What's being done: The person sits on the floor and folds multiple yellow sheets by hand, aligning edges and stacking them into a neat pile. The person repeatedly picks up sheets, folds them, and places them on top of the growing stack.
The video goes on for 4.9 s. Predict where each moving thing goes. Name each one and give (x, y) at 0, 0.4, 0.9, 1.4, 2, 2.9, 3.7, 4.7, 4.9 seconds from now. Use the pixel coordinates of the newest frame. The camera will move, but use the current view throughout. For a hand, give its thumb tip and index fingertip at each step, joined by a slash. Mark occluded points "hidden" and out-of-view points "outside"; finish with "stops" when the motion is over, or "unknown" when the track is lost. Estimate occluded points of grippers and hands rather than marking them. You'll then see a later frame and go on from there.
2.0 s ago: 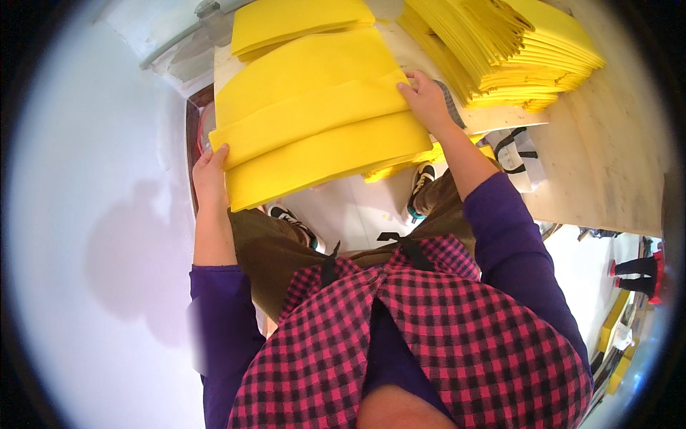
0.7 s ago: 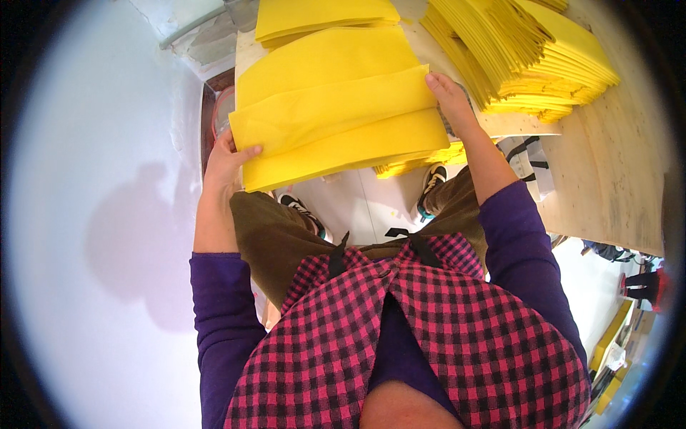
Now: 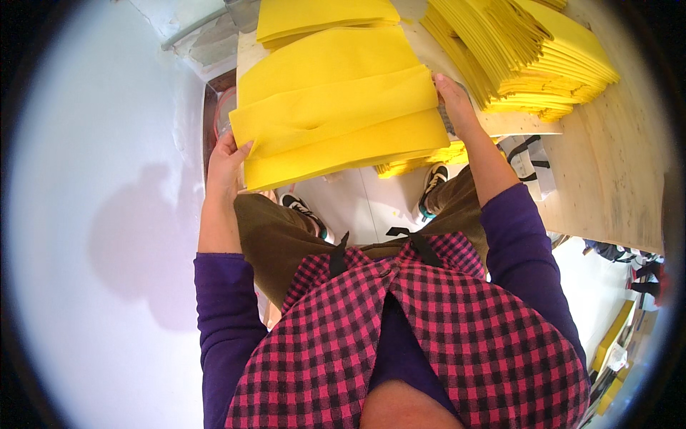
yellow fabric sheet: (332, 92) (332, 91) (333, 93) (333, 90) (333, 86) (333, 82) (336, 79) (332, 83) (332, 83)
left hand: (252, 140)/(250, 126) (260, 154)/(246, 124) (235, 132)/(240, 125) (244, 130)/(241, 118) (246, 130)/(234, 115) (344, 124)/(341, 94) (338, 120)/(339, 94) (331, 117)/(332, 90) (323, 116)/(321, 89)
right hand: (437, 75)/(426, 78) (431, 83)/(426, 80) (427, 98)/(425, 80) (427, 84)/(425, 78) (422, 86)/(426, 72) (422, 84)/(424, 70) (379, 86)/(384, 62) (350, 100)/(364, 73) (352, 101)/(366, 73)

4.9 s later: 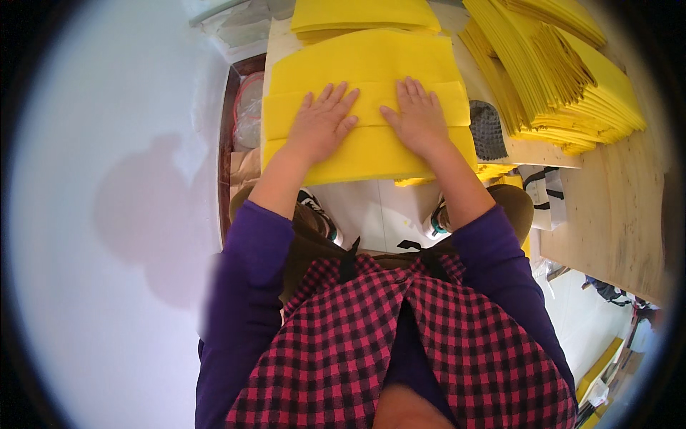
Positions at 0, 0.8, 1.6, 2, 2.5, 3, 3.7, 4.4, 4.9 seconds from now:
left hand: (353, 119)/(354, 91) (399, 112)/(396, 87) (319, 132)/(321, 128) (320, 100)/(320, 91) (240, 110)/(240, 101) (373, 104)/(366, 76) (348, 111)/(337, 84) (273, 133)/(278, 128) (263, 112)/(268, 107)
right hand: (384, 108)/(402, 81) (408, 109)/(428, 83) unknown

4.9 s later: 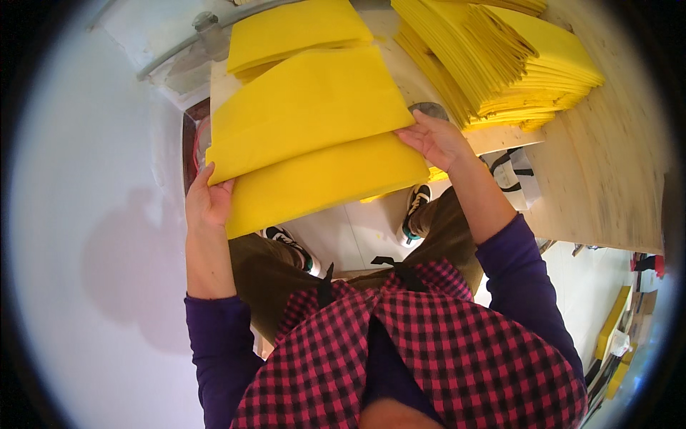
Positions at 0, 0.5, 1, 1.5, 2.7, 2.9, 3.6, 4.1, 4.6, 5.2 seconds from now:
yellow fabric sheet: (311, 107) (295, 104) (308, 131) (306, 127) (303, 130) (302, 130) (304, 129) (304, 128) (304, 130) (302, 125)
left hand: (212, 163)/(216, 157) (193, 162)/(189, 141) (210, 177)/(217, 169) (208, 169)/(213, 158) (211, 146)/(213, 145) (209, 145)/(212, 145) (208, 142)/(211, 144) (205, 139)/(213, 142) (216, 116)/(220, 113) (210, 122)/(212, 110)
right hand: (415, 112)/(402, 115) (409, 107)/(417, 83) (406, 120)/(409, 110) (395, 101)/(398, 90) (385, 86)/(392, 74) (386, 87)/(392, 73) (382, 87)/(388, 77) (384, 83)/(389, 75) (369, 68)/(370, 67) (373, 71)/(372, 65)

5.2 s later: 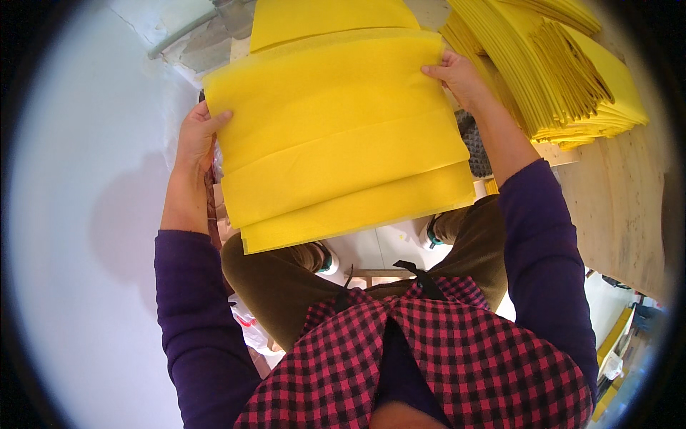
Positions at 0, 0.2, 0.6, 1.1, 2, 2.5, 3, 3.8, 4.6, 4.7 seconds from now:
yellow fabric sheet: (337, 120) (336, 119) (336, 124) (336, 123) (349, 156) (359, 142) (365, 136) (351, 141) (337, 145) (337, 144)
left hand: (229, 111)/(231, 95) (231, 112)/(232, 96) (233, 111)/(234, 94) (222, 118)/(221, 101) (252, 120)/(253, 93) (306, 121)/(301, 99) (311, 124)/(305, 101) (325, 143)/(316, 114) (333, 133)/(311, 106) (330, 134)/(307, 108)
right hand: (420, 67)/(419, 59) (420, 66)/(417, 58) (421, 65)/(413, 54) (430, 69)/(426, 56) (436, 121)/(437, 111) (478, 103)/(464, 82) (473, 95)/(449, 83) (450, 100)/(451, 83) (359, 135)/(370, 93) (359, 135)/(370, 93)

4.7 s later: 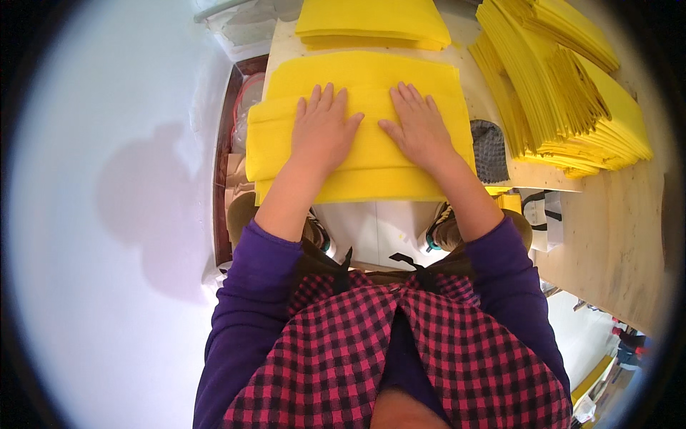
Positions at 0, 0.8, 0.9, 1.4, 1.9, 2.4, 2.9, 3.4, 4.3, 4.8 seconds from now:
left hand: (357, 115)/(339, 90) (352, 125)/(335, 95) (351, 125)/(332, 96) (293, 130)/(270, 107) (286, 124)/(266, 105) (302, 104)/(287, 80) (357, 95)/(334, 77) unknown
right hand: (381, 122)/(398, 89) (362, 122)/(388, 89) (381, 122)/(408, 90) (393, 116)/(415, 90) (353, 95)/(358, 88) (351, 102)/(347, 88) (356, 107)/(366, 79) unknown

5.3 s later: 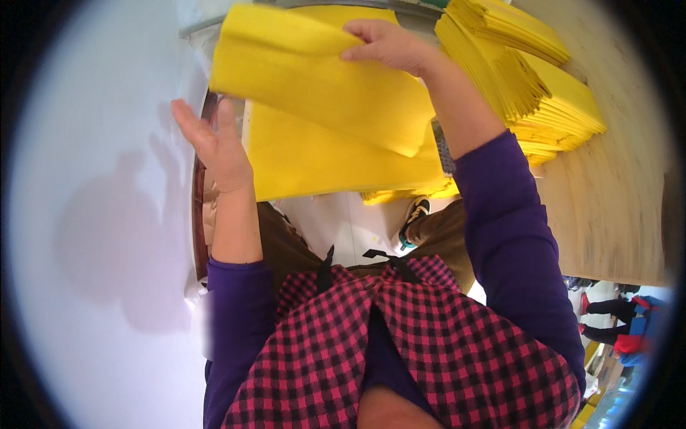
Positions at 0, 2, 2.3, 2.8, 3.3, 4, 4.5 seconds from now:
yellow fabric sheet: (326, 82) (358, 118) (349, 158) (361, 168) (368, 176) (373, 177) (373, 178)
left hand: (226, 101)/(185, 101) (350, 134)/(348, 122) (332, 161)/(331, 154) (338, 172)/(334, 162) (341, 178)/(336, 166) (340, 183)/(339, 173) (349, 203)/(355, 191)
right hand: (342, 56)/(340, 49) (377, 75)/(364, 75) (379, 125)/(372, 122) (413, 178)/(404, 169) (437, 195)/(418, 192) (440, 203)/(424, 197) (451, 203)/(427, 199)

